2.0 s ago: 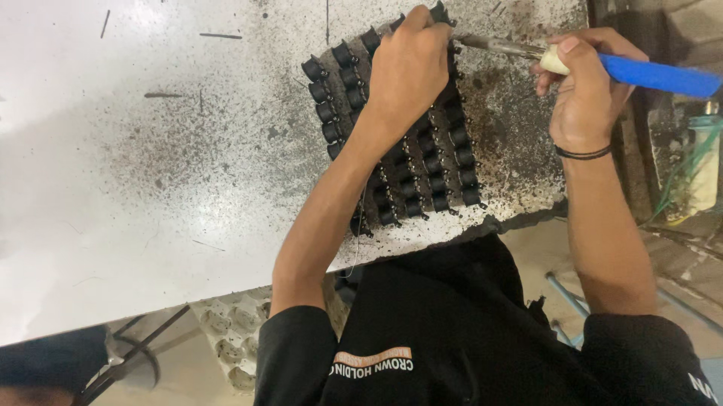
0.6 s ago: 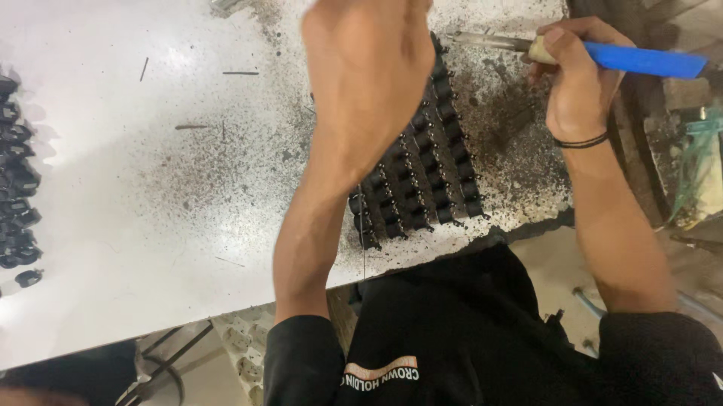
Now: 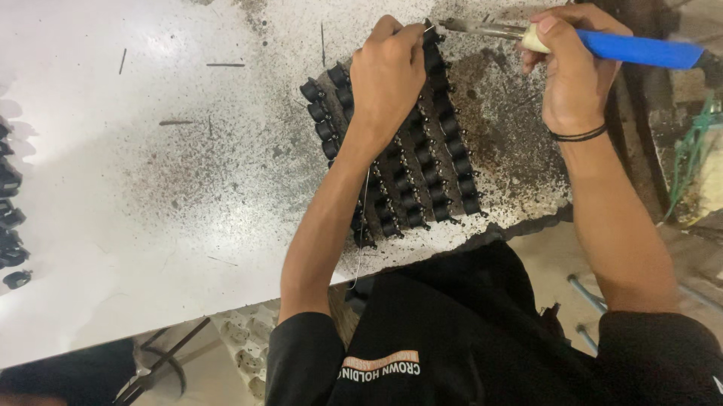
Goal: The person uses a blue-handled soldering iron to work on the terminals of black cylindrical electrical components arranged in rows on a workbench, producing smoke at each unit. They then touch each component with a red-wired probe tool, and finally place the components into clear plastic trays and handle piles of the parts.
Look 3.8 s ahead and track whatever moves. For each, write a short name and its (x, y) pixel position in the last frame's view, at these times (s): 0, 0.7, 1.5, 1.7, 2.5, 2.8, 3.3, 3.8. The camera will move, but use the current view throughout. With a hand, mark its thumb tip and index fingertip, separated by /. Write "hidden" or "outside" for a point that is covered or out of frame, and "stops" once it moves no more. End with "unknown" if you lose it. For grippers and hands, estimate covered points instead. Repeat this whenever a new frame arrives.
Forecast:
blue-handled soldering iron: (574, 42) (579, 36) (576, 47) (578, 45) (570, 53) (562, 58) (549, 76) (539, 82)
left hand: (416, 40)/(420, 32) (422, 26)/(425, 20) (423, 33)/(425, 26) stops
right hand: (550, 25)/(538, 31) (559, 17)/(550, 29) (555, 29)/(545, 40) (558, 22)/(547, 37) (550, 32)/(535, 38) (542, 36)/(531, 39) (512, 62)/(519, 48) (506, 71)/(511, 57)

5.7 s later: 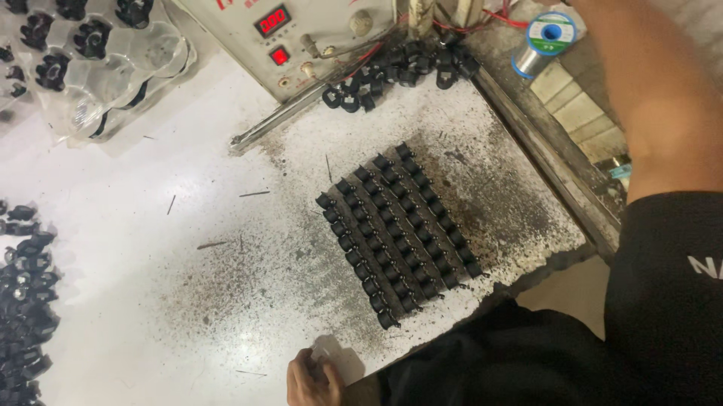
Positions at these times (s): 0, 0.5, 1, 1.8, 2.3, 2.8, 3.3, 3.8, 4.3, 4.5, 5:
red-wired two-prong probe: hidden hidden hidden hidden hidden hidden hidden hidden (614, 274) (592, 245) (549, 261)
left hand: (319, 360)/(309, 350) (326, 354)/(314, 346) (365, 357)/(367, 350) (481, 374)/(478, 363) (504, 400)/(480, 393) outside (320, 372)/(319, 382) (318, 373)/(318, 382) (323, 369)/(322, 377) (326, 364)/(326, 374) (325, 350)/(324, 359)

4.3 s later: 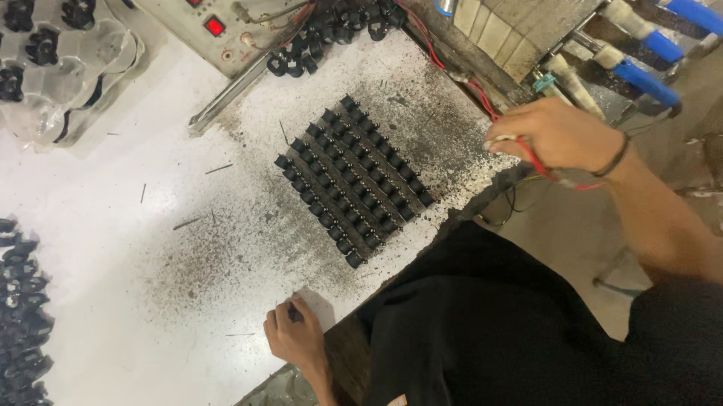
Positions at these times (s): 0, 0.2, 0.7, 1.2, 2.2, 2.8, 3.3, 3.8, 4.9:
red-wired two-prong probe: (505, 139) (495, 127) (467, 154) (456, 162) (437, 156) (426, 140) (418, 126) (409, 112) (394, 106)
left hand: (292, 297)/(292, 306) (294, 292)/(296, 302) (293, 282)/(294, 292) (291, 284)/(293, 294) (283, 299)/(283, 296) (286, 295)/(282, 294) (287, 302)/(284, 295) (287, 304)/(286, 301) (275, 304)/(279, 302)
right hand: (491, 151)/(489, 143) (481, 147)/(483, 140) (457, 161)/(456, 158) (446, 171)/(446, 167) (431, 163)/(428, 156) (416, 147)/(413, 140) (405, 131)/(405, 126) (400, 118)/(401, 115) (382, 112)/(385, 107)

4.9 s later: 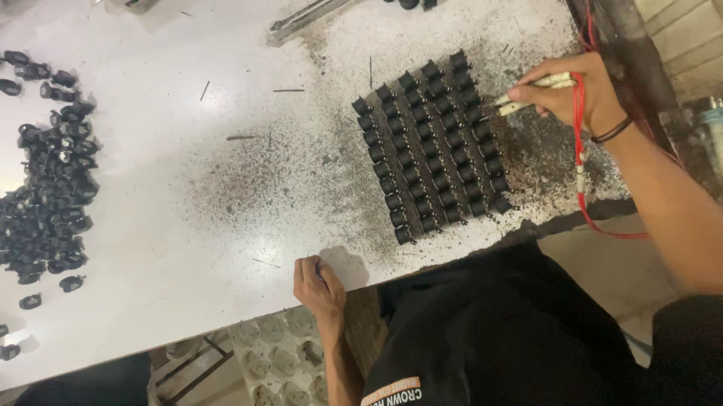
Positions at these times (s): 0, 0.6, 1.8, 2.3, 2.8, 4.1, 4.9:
red-wired two-prong probe: (531, 90) (526, 72) (530, 41) (520, 34) (509, 39) (507, 27) (480, 54)
left hand: (317, 262)/(321, 260) (322, 256)/(319, 257) (321, 256)/(318, 259) (320, 256)/(317, 258) (320, 258)/(316, 260) (318, 260)/(315, 261) (316, 260)/(305, 260)
right hand: (513, 93)/(517, 88) (511, 72)/(516, 70) (515, 45)/(519, 42) (500, 38)/(508, 34) (491, 47)/(496, 41) (487, 29)/(492, 24) (465, 62)/(468, 54)

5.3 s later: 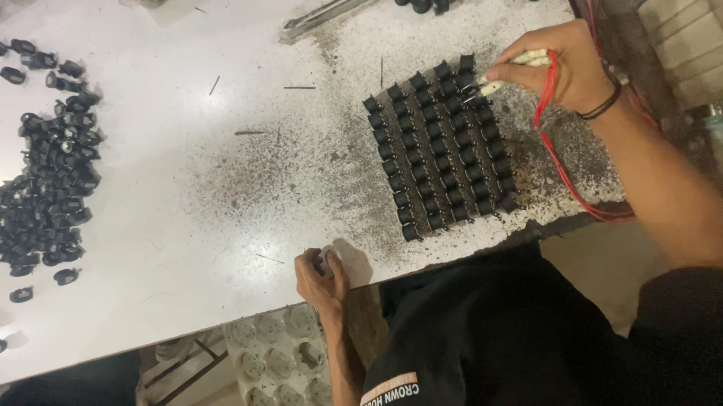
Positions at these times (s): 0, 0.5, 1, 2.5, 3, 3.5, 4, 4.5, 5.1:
red-wired two-prong probe: (508, 70) (507, 86) (502, 78) (520, 120) (528, 143) (536, 164) (541, 180) (554, 197) (547, 221)
right hand: (497, 78)/(501, 67) (492, 94)/(499, 81) (489, 88)/(491, 79) (506, 126)/(510, 115) (517, 145)/(521, 135) (527, 167)/(529, 157) (530, 184)/(531, 173) (538, 202)/(537, 193) (536, 226)/(534, 217)

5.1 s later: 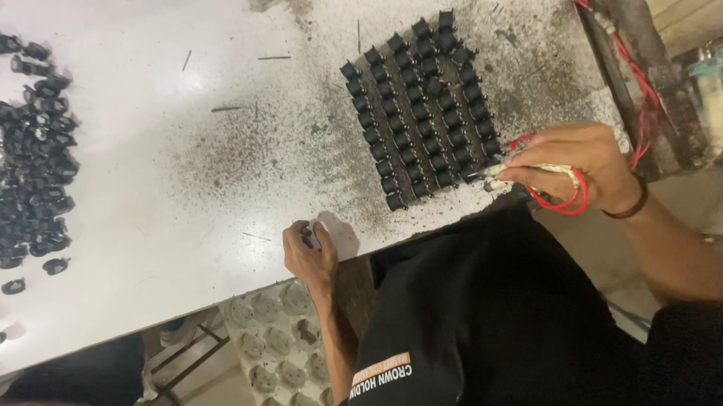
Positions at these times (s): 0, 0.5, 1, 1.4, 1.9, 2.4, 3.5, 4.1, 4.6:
red-wired two-prong probe: (522, 173) (492, 161) (480, 130) (468, 130) (461, 107) (458, 79) (435, 25) (424, 4) (398, 20)
right hand: (511, 179)/(509, 169) (481, 163)/(478, 155) (468, 142)/(468, 131) (459, 136)/(457, 128) (452, 113)/(454, 103) (446, 89)/(448, 80) (423, 33)/(428, 20) (411, 10)/outside (386, 28)/(391, 17)

